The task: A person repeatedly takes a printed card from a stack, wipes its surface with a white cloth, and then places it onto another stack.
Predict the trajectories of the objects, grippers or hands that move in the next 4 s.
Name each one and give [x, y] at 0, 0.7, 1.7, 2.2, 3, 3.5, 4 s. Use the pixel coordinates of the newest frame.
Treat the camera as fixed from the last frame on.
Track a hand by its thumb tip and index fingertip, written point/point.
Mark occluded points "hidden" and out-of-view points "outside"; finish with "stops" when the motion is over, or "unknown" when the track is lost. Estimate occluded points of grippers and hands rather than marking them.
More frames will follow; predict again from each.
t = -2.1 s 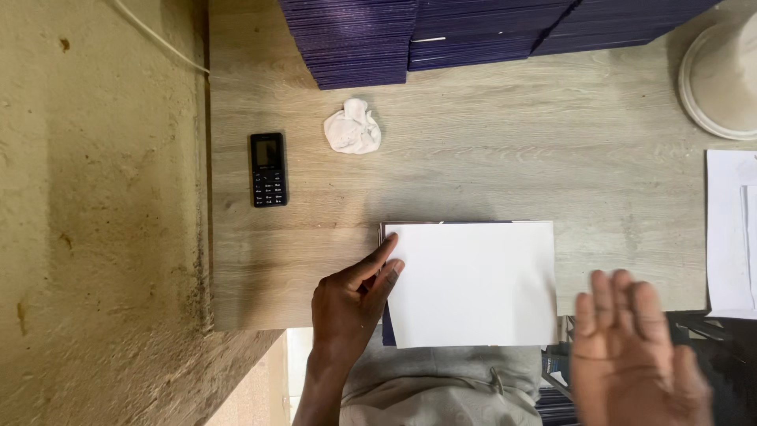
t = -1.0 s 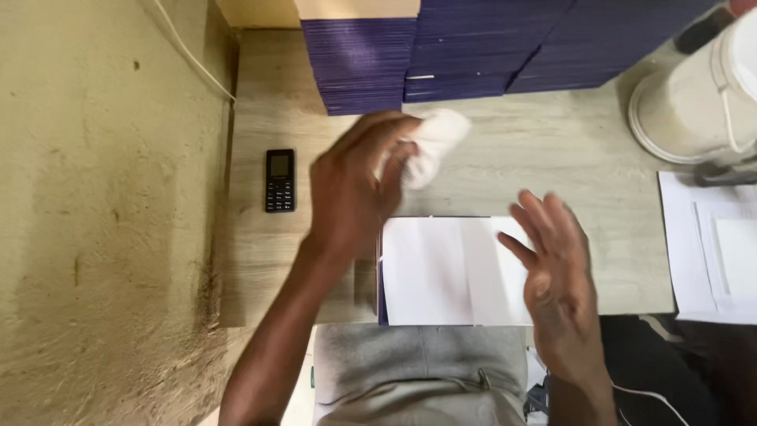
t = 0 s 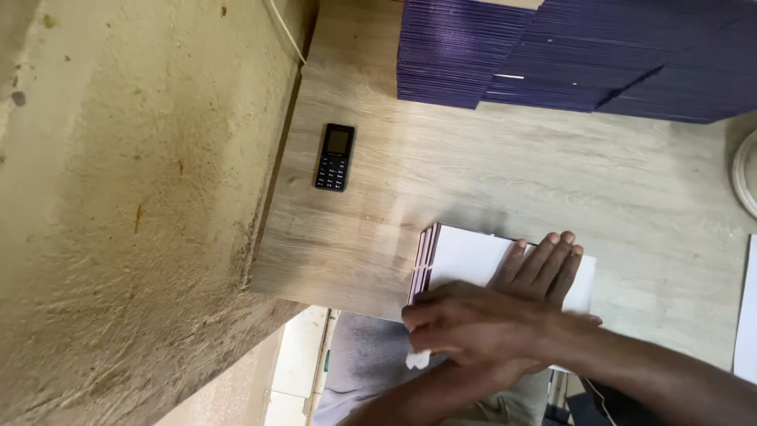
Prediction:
crumpled white cloth: [419, 353] [574, 261] [467, 299] [407, 351] [377, 304] [373, 295] [553, 388]
white-faced card with purple edging: [503, 296] [503, 296] [503, 296] [503, 296] [503, 296] [527, 329] [505, 296]
left hand: [573, 306]/[576, 251] [537, 299]/[522, 242] [464, 246]/[485, 212] [469, 256]/[496, 223] [346, 298]/[367, 278] [350, 276]/[364, 266] [550, 422]/[570, 329]
right hand: [435, 311]/[430, 320] [568, 283]/[576, 272] [472, 309]/[462, 297] [418, 352]/[419, 344] outside/[466, 368] [545, 411]/[531, 353] [526, 401]/[524, 350]

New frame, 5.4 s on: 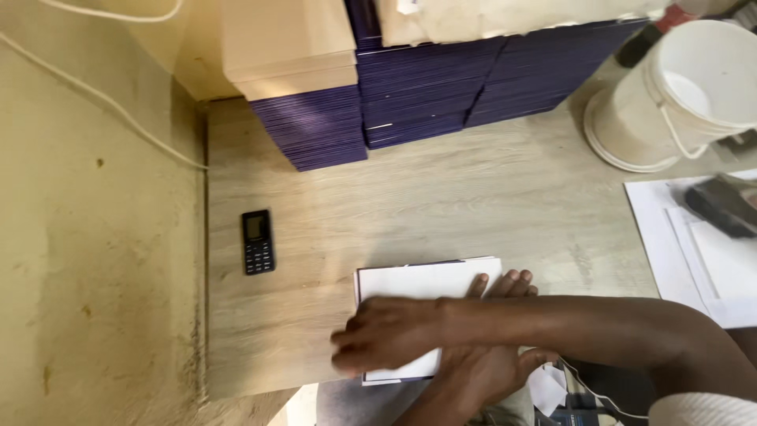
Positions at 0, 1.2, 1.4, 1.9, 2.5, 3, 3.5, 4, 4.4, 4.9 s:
crumpled white cloth: hidden [495, 309] [487, 304] [478, 319] [468, 337] [467, 276] [500, 277] [411, 312] [469, 277] [402, 346]
left hand: [555, 359]/[533, 293] [401, 312]/[394, 265] [402, 310]/[393, 262] [404, 304]/[389, 258] [400, 301]/[387, 256] [392, 302]/[387, 259] [388, 313]/[387, 261] [381, 324]/[386, 260] [386, 319]/[389, 261] [389, 330]/[389, 271]
right hand: [346, 362]/[356, 357] [486, 326]/[485, 319] [469, 328]/[472, 323] [464, 275]/[468, 270] [456, 357]/[460, 342] [461, 337]/[458, 294] [494, 332]/[496, 291] [430, 374]/[412, 342] [478, 330]/[460, 297] [409, 391]/[390, 381]

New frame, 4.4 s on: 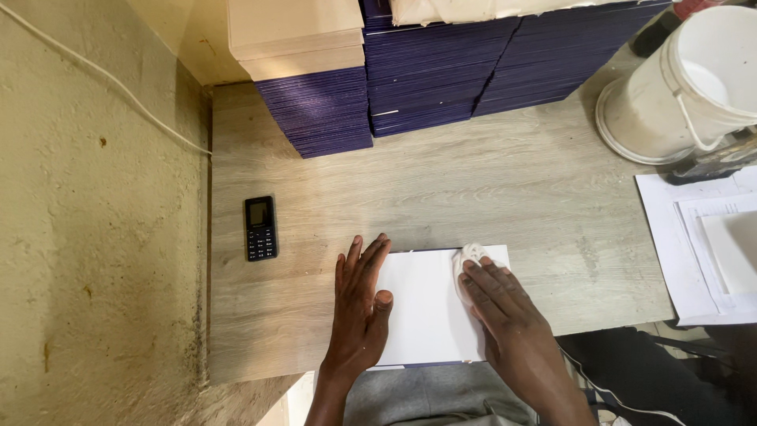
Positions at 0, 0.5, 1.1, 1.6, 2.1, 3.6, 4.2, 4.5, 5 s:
crumpled white cloth: [471, 265] [402, 333] [299, 329] [295, 319] [308, 295] stops
white-faced card with purple edging: [440, 306] [440, 306] [444, 316] [440, 168] stops
white paper sheet: [732, 251] [732, 251] [732, 251] [732, 251] [568, 261] [465, 356] [441, 292] stops
left hand: [385, 304]/[389, 247] [388, 315]/[389, 256] [299, 339]/[289, 322] [295, 324]/[286, 305] [315, 318]/[295, 282] [372, 388]/[360, 388] [375, 305]/[380, 283] [374, 303]/[376, 282] [376, 297]/[376, 279]
right hand: [479, 317]/[461, 284] [409, 378]/[389, 367] [453, 393]/[439, 352] [488, 195]/[451, 187] [588, 274]/[609, 260] [549, 367]/[556, 342] [509, 295]/[507, 265] [511, 293]/[507, 263] [511, 284]/[507, 262]

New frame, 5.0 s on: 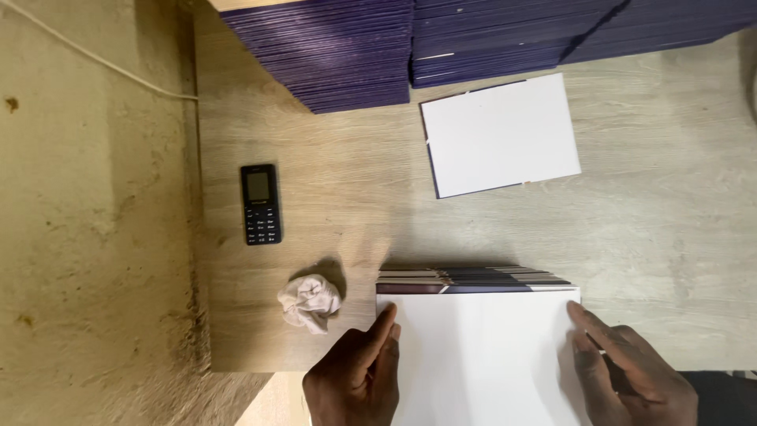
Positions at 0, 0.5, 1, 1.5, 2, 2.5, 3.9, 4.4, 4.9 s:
white paper sheet: [485, 361] [477, 357] [476, 356] [481, 359] [477, 361] [477, 365] [461, 368] [459, 368] [468, 363]

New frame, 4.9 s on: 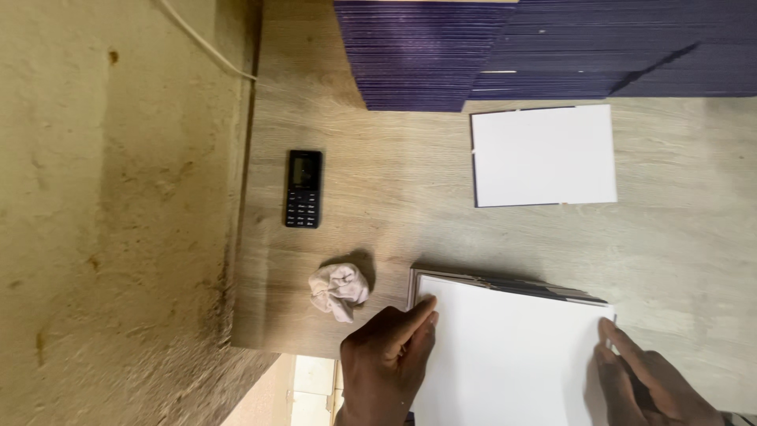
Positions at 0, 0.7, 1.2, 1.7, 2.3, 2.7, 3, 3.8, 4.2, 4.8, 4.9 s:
white paper sheet: [511, 359] [510, 355] [507, 363] [507, 363] [508, 364] [483, 363] [460, 380] [501, 422] [511, 403] [512, 366] [514, 366]
left hand: [432, 325]/[434, 307] [431, 323]/[434, 304] [425, 323]/[433, 306] [423, 323]/[432, 306] [424, 324]/[431, 305] [424, 325]/[431, 308] [423, 324]/[429, 305] [416, 409]/[417, 397] [420, 358]/[432, 333] [431, 331]/[435, 302] [433, 333]/[437, 304]
right hand: [610, 364]/[601, 322] [612, 360]/[605, 324] [600, 362]/[605, 330] [600, 362]/[603, 329] [607, 364]/[601, 336] [569, 419]/[545, 389] outside outside [612, 402]/[613, 359] [612, 369]/[616, 329] [617, 366]/[616, 329]

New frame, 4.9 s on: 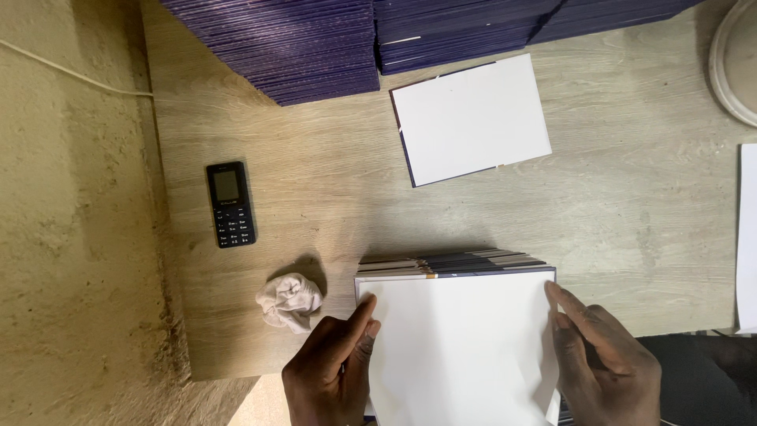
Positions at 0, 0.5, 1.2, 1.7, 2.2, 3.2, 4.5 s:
crumpled white cloth: [290, 302] [290, 302] [290, 302] [290, 302] [290, 302] [290, 302] [358, 348]
white paper sheet: [461, 351] [471, 336] [491, 328] [485, 327] [458, 346] [461, 346] [443, 346]
left hand: [377, 335]/[373, 306] [374, 335]/[369, 309] [381, 342]/[373, 320] [377, 328]/[370, 305] [373, 327]/[370, 301] [374, 323]/[374, 302] [383, 377]/[386, 353]
right hand: [563, 328]/[557, 291] [575, 328]/[560, 287] [600, 328]/[587, 273] [588, 314]/[575, 280] unknown

